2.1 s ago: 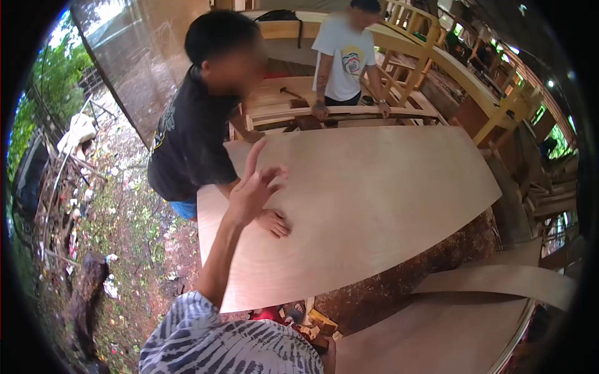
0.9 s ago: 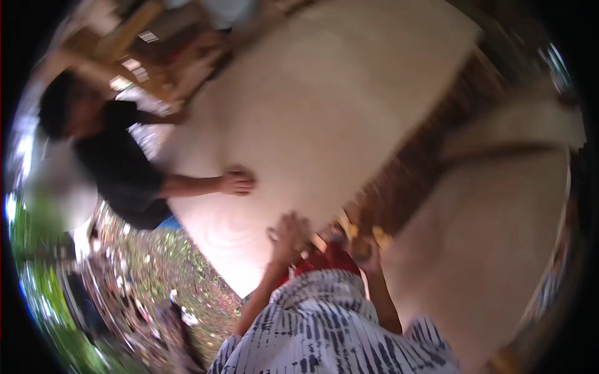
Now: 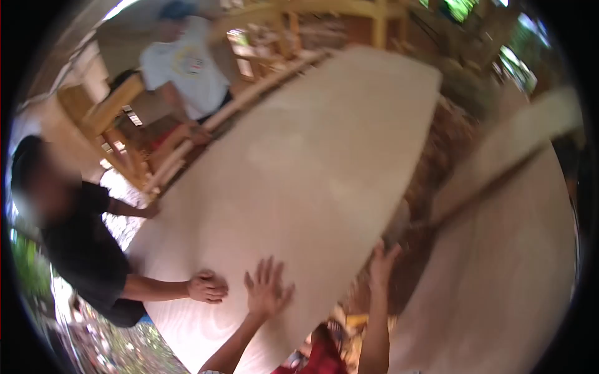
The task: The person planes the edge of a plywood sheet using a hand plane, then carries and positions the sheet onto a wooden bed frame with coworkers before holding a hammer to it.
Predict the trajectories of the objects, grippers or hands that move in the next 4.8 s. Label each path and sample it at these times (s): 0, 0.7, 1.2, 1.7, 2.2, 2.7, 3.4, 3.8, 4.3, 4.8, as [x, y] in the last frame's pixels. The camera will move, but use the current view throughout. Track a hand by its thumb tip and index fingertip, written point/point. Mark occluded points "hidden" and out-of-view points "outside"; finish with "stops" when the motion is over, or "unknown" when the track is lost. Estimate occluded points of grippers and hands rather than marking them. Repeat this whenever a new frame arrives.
wooden hand plane: [391, 234] [384, 238] [375, 255] [367, 273] [313, 347] [366, 270] [363, 272] [324, 332] [298, 357] [301, 354]
left hand: [296, 285]/[283, 262] [291, 288]/[290, 269] [298, 280]/[297, 262] [300, 282]/[296, 262] unknown
right hand: [382, 243]/[400, 244] [373, 247]/[390, 250] [363, 261]/[381, 258] [350, 283]/[376, 284] [301, 342]/[328, 336] [349, 282]/[378, 275] [344, 282]/[364, 277] [305, 337]/[334, 333] [279, 362]/[310, 358] [281, 358]/[310, 352]

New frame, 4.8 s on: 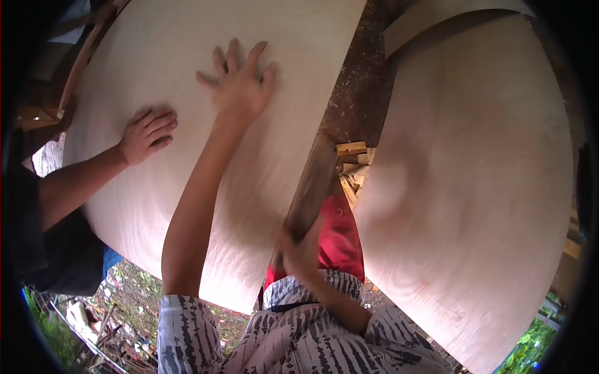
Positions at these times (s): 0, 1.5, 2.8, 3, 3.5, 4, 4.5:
wooden hand plane: [310, 198] [297, 240] [294, 269] [285, 270] [289, 267] [289, 269] [295, 237]
left hand: [272, 68]/[260, 44] [252, 186]/[246, 143] [228, 309]/[232, 289] [222, 305]/[231, 287] [220, 303]/[231, 286] [227, 310]/[227, 282] [222, 303]/[231, 273]
right hand: [283, 217]/[320, 192] [280, 259]/[315, 230] [285, 286]/[309, 259] [273, 287]/[297, 260] [278, 287]/[299, 258] [277, 288]/[304, 260] [275, 257]/[307, 231]

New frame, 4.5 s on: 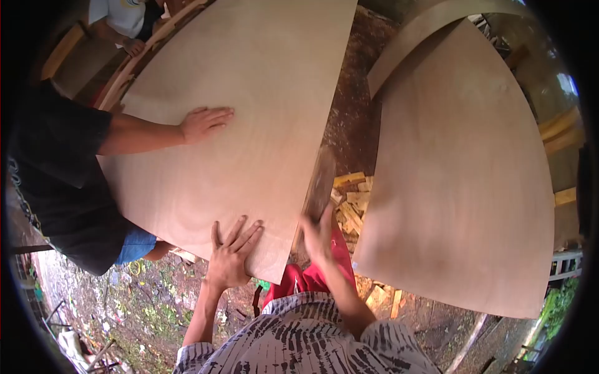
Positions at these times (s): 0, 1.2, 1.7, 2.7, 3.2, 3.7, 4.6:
wooden hand plane: [316, 196] [302, 239] [310, 213] [326, 154] [304, 233] [306, 224] [320, 192]
left hand: [248, 273]/[262, 229] [247, 268]/[263, 228] [245, 267]/[260, 228] [246, 261]/[265, 224] [246, 262]/[264, 224] [247, 261]/[264, 223] [288, 175]/[282, 140]
right hand: [301, 211]/[325, 196] [289, 248]/[307, 232] [294, 230]/[317, 214] [311, 167]/[336, 159] [288, 250]/[312, 233] [292, 238]/[312, 219] [307, 203]/[326, 189]

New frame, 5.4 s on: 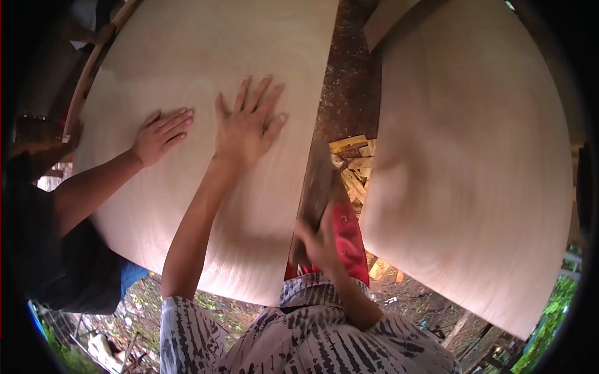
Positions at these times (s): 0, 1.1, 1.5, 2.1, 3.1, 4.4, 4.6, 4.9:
wooden hand plane: [313, 201] [387, 116] [393, 43] [360, 5] outside [401, 33] [410, 13] [507, 10]
left hand: [282, 118]/[279, 86] [314, 68]/[311, 43] [353, 55]/[389, 57] [331, 0]/[349, 7] outside outside outside outside
right hand: [295, 220]/[314, 199] [401, 128]/[385, 125] [426, 45]/[391, 51] [385, 4]/[359, 17] outside [397, 27]/[399, 38] [411, 12]/[415, 22] [500, 8]/[511, 18]

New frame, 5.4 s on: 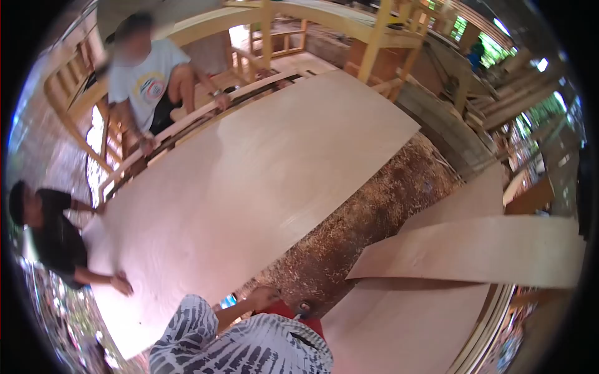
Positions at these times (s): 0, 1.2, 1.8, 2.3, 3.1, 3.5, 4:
large plywood sheet: [243, 196] [243, 196] [203, 212] [212, 210] [261, 171] [251, 179] [224, 194]
left hand: [276, 299]/[279, 297] [227, 305]/[232, 304] [209, 311]/[213, 310] [217, 310]/[217, 304] [212, 303]/[216, 296] [212, 294]/[216, 286] [214, 295]/[217, 284]
right hand: [452, 332]/[466, 328] [377, 282]/[382, 272] [333, 213]/[332, 204] [337, 204]/[336, 195] [336, 197]/[339, 185] stops

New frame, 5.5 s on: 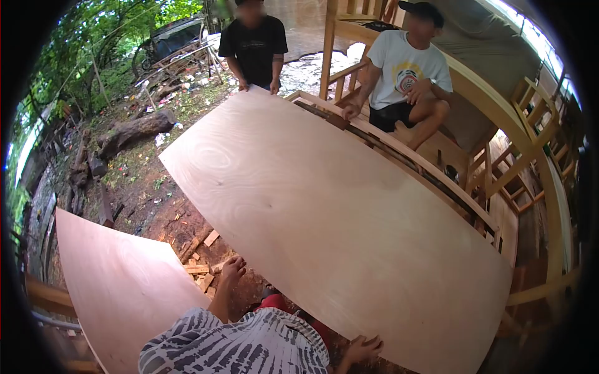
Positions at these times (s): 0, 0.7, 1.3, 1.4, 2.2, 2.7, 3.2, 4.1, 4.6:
large plywood sheet: [332, 215] [324, 219] [389, 244] [393, 245] [432, 272] [375, 229] [375, 216] [437, 251] [450, 265]
left hand: [238, 255]/[241, 259] [253, 244]/[250, 244] [267, 238]/[260, 225] [301, 271]/[305, 248] [339, 317]/[343, 292] [319, 293]/[318, 294] [329, 283]/[320, 279] [361, 299]/[345, 293] [425, 325]/[428, 305]
right hand: [366, 339]/[380, 338] [374, 334]/[384, 334] [384, 336]/[397, 341] [384, 335]/[395, 340] [439, 370]/[444, 372] [447, 362]/[443, 365] [463, 349]/[463, 353] [467, 338]/[472, 336] [466, 345]/[464, 345]

